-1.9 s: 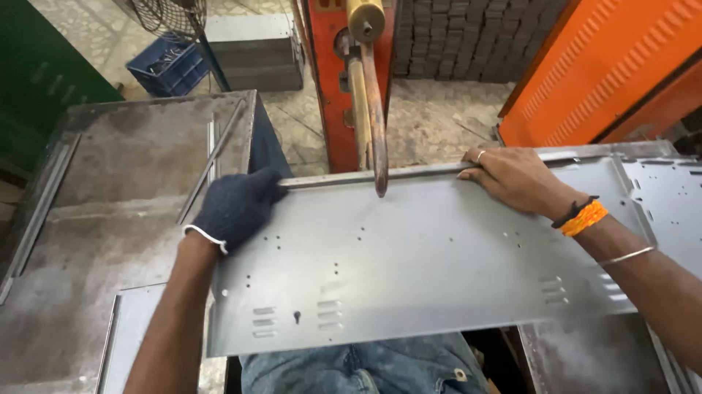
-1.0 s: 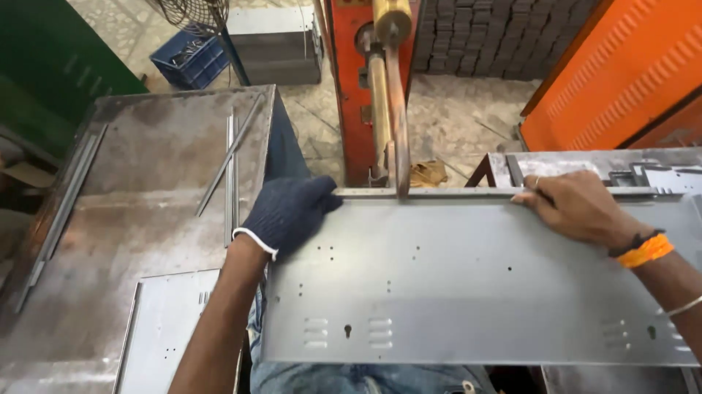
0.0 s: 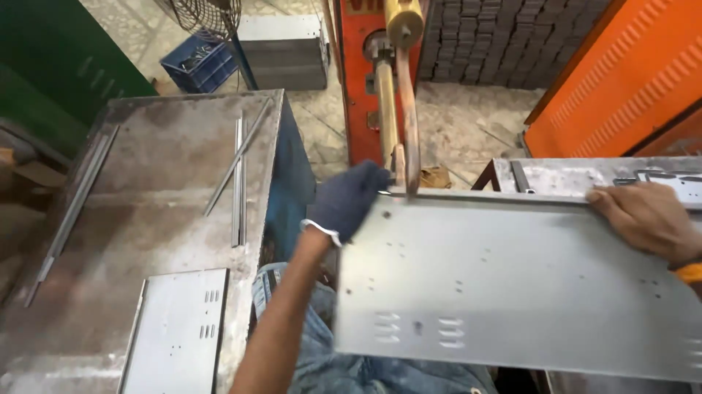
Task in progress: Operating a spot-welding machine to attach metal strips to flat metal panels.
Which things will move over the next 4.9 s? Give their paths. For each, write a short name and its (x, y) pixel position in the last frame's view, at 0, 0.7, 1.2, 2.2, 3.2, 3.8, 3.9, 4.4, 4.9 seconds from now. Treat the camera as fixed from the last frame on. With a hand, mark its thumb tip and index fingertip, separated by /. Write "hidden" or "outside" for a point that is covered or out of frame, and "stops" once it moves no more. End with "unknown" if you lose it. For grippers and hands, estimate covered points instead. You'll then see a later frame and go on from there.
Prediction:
grey louvered metal panel: (526, 282) (347, 257) (324, 271) (240, 280) (268, 294) (371, 345) (377, 338) (372, 351) (362, 357)
long flat metal guide bar: (526, 198) (357, 178) (335, 189) (250, 198) (270, 213) (402, 271) (404, 271) (404, 281) (477, 272)
left hand: (384, 177)/(380, 177) (190, 166)/(184, 160) (380, 192)/(369, 188) (292, 201)/(280, 198) (313, 216)/(305, 215) (454, 285)/(448, 281) (457, 285)/(449, 280) (402, 307)/(388, 284) (379, 311)/(365, 291)
right hand: (593, 199)/(600, 196) (471, 174)/(485, 173) (455, 187)/(467, 185) (433, 192)/(440, 192) (457, 192)/(451, 189) (466, 308)/(468, 272) (468, 308)/(471, 272) (453, 308)/(459, 273) (513, 282)/(520, 269)

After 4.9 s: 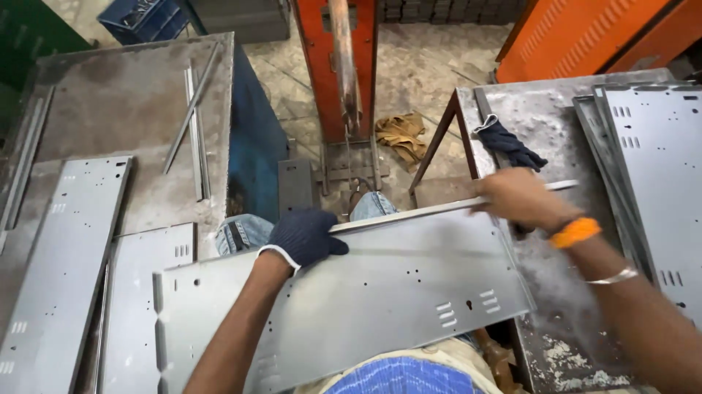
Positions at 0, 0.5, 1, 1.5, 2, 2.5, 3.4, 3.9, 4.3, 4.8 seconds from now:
grey louvered metal panel: (340, 306) (166, 334) (100, 349) (174, 227) stops
grey louvered metal panel: (664, 197) (664, 197) (664, 197) (664, 197) (664, 197) (664, 197) (664, 197) (664, 197) (664, 197) outside
long flat metal guide bar: (439, 209) (371, 211) (316, 223) (362, 214) (265, 188) (266, 191) (477, 285) (699, 233) (691, 239) (600, 236)
thin metal channel strip: (192, 108) (192, 108) (192, 108) (192, 108) (188, 90) (185, 122) (421, 218) (657, 140) outside (687, 201)
left hand: (343, 253)/(329, 236) (113, 331)/(119, 320) (150, 262)/(144, 253) (296, 187)/(301, 190) (182, 149)/(165, 134) (183, 161)/(189, 166) (419, 257)/(422, 268) (663, 196)/(649, 213) (592, 234)/(579, 231) (572, 204)/(579, 220)
right hand: (472, 214)/(479, 202) (416, 221)/(410, 216) (340, 231)/(346, 228) (355, 222)/(361, 216) (253, 180)/(250, 176) (257, 187)/(254, 183) (458, 248)/(456, 248) (684, 225)/(679, 237) (668, 236)/(688, 244) (596, 241)/(609, 233)

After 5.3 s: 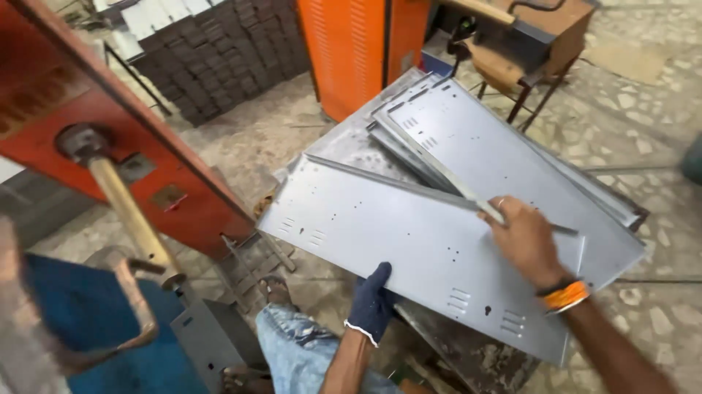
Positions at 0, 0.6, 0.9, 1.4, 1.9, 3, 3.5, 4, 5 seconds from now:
grey louvered metal panel: (422, 252) (352, 275) (240, 326) (150, 383) (151, 370) (188, 358) (200, 346) (211, 339) (203, 339)
long flat metal guide bar: (477, 202) (402, 184) (301, 193) (201, 214) (211, 202) (149, 268) (134, 281) (138, 273) (123, 283)
thin metal channel strip: (439, 195) (346, 203) (211, 237) (73, 335) (67, 329) (138, 303) (160, 290) (163, 273) (165, 263)
left hand: (385, 264)/(385, 251) (290, 303)/(298, 278) (215, 367)/(224, 334) outside/(201, 382) outside outside outside outside outside
right hand: (482, 213)/(491, 203) (409, 207)/(417, 204) (307, 214)/(316, 205) (203, 242)/(211, 224) (215, 213)/(213, 190) (155, 269)/(154, 257) (163, 269)/(166, 251) (167, 272)/(158, 253) (171, 259)/(163, 247)

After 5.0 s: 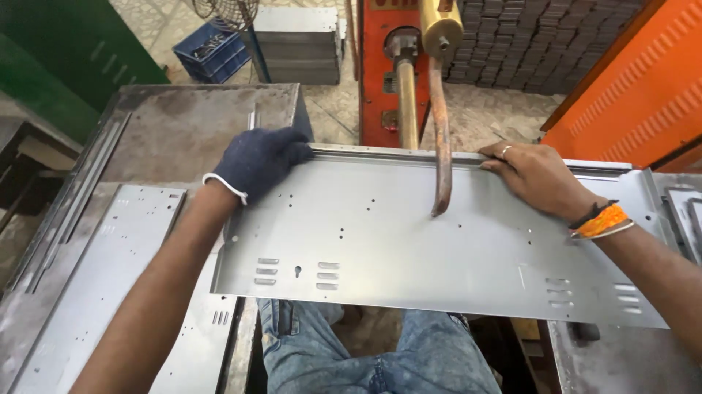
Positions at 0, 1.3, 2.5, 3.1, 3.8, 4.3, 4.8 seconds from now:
grey louvered metal panel: (439, 235) (437, 233) (450, 232) (437, 276) (444, 293) (519, 302) (526, 314)
long flat metal guide bar: (455, 156) (438, 155) (450, 153) (449, 190) (449, 203) (536, 215) (541, 224)
thin metal channel strip: (450, 163) (436, 159) (447, 158) (443, 193) (443, 206) (528, 218) (533, 227)
left hand: (303, 153)/(299, 147) (297, 159)/(301, 142) (297, 162)/(293, 156) (286, 190)/(282, 182) (290, 206)/(284, 199) (371, 198)/(366, 190) (369, 209)/(367, 201)
right hand: (487, 167)/(483, 154) (484, 161)/(462, 148) (590, 157)/(588, 148) (588, 198)/(599, 204) (607, 212)/(613, 210) (553, 222)/(567, 221) (558, 233)/(563, 225)

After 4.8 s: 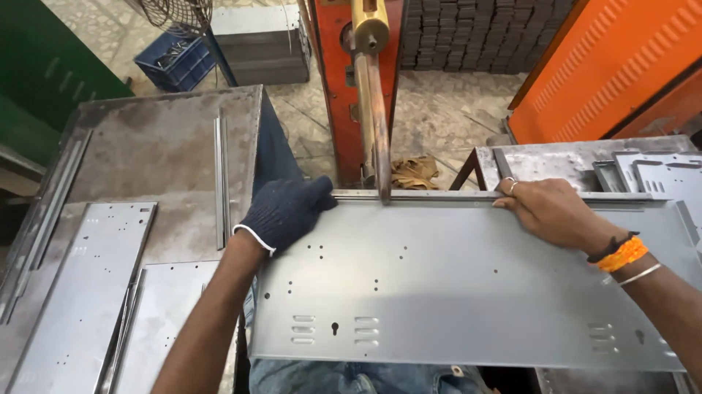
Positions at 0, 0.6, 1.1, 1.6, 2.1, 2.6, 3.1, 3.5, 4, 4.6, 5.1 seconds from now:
grey louvered metal panel: (483, 282) (533, 262) (519, 277) (511, 290) (449, 256) (352, 266) (325, 279) (318, 283) (301, 264) (288, 263) (225, 285)
long flat metal guide bar: (483, 196) (530, 175) (516, 190) (507, 203) (448, 174) (357, 182) (331, 189) (328, 199) (305, 183) (295, 184) (236, 203)
thin metal channel strip: (483, 201) (529, 181) (516, 196) (508, 209) (449, 178) (357, 187) (331, 194) (328, 205) (304, 189) (295, 189) (236, 209)
left hand: (323, 202)/(321, 195) (361, 151)/(358, 125) (355, 160)/(357, 131) (355, 164)/(360, 138) (284, 146)/(292, 145) (329, 203)/(321, 176) (361, 193)/(357, 187) (359, 204)/(363, 186) (342, 188)/(339, 180) (339, 190)/(328, 186) (279, 203)/(259, 205)
right hand: (502, 203)/(507, 196) (556, 166)/(555, 169) (554, 192)/(568, 193) (547, 198)/(566, 201) (478, 176)/(483, 163) (417, 182)/(438, 183) (400, 188)/(412, 184) (406, 205)/(421, 202) (423, 184)/(440, 185) (416, 184)/(424, 180) (422, 190)/(416, 186)

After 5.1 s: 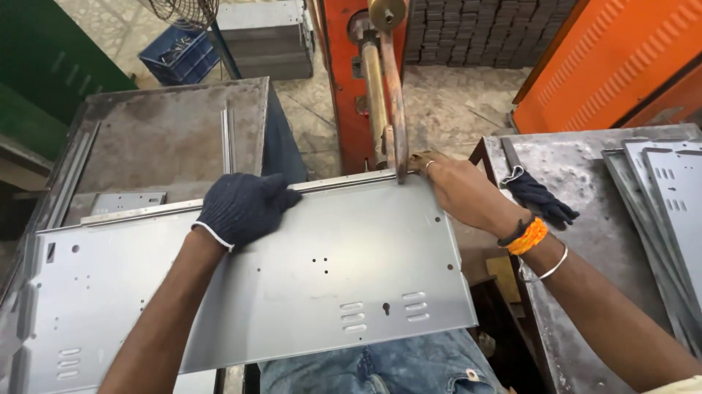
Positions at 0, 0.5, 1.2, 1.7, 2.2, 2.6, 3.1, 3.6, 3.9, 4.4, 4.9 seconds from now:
grey louvered metal panel: (247, 279) (272, 291) (334, 347) (381, 355) (376, 354) (299, 369) outside (155, 365) (155, 365) hidden hidden
grey louvered metal panel: (678, 224) (678, 224) (678, 224) (678, 224) (678, 224) (678, 224) (678, 224) (678, 224) (678, 224) outside outside
long flat metal guide bar: (252, 197) (265, 207) (336, 266) (386, 277) (383, 278) (492, 249) (336, 270) (413, 264) (574, 295) (669, 300) (610, 295)
thin metal channel strip: (252, 202) (265, 212) (336, 272) (386, 281) (378, 285) (272, 312) outside hidden hidden hidden hidden
left hand: (295, 196)/(275, 199) (308, 203)/(293, 207) (372, 267)/(357, 263) (384, 304)/(375, 276) (373, 304)/(362, 277) (275, 305)/(275, 304) (99, 370)/(87, 364) (394, 254)/(404, 256) (519, 280)/(521, 276) (564, 289)/(564, 291) (561, 245)/(595, 260)
right hand: (438, 181)/(432, 177) (445, 177)/(431, 166) (462, 260)/(443, 224) (440, 293)/(439, 263) (446, 262)/(444, 262) (557, 257)/(569, 245) (362, 284)/(369, 275) (418, 283)/(431, 271) (556, 282)/(561, 282) (666, 288)/(677, 284) (625, 314)/(618, 292)

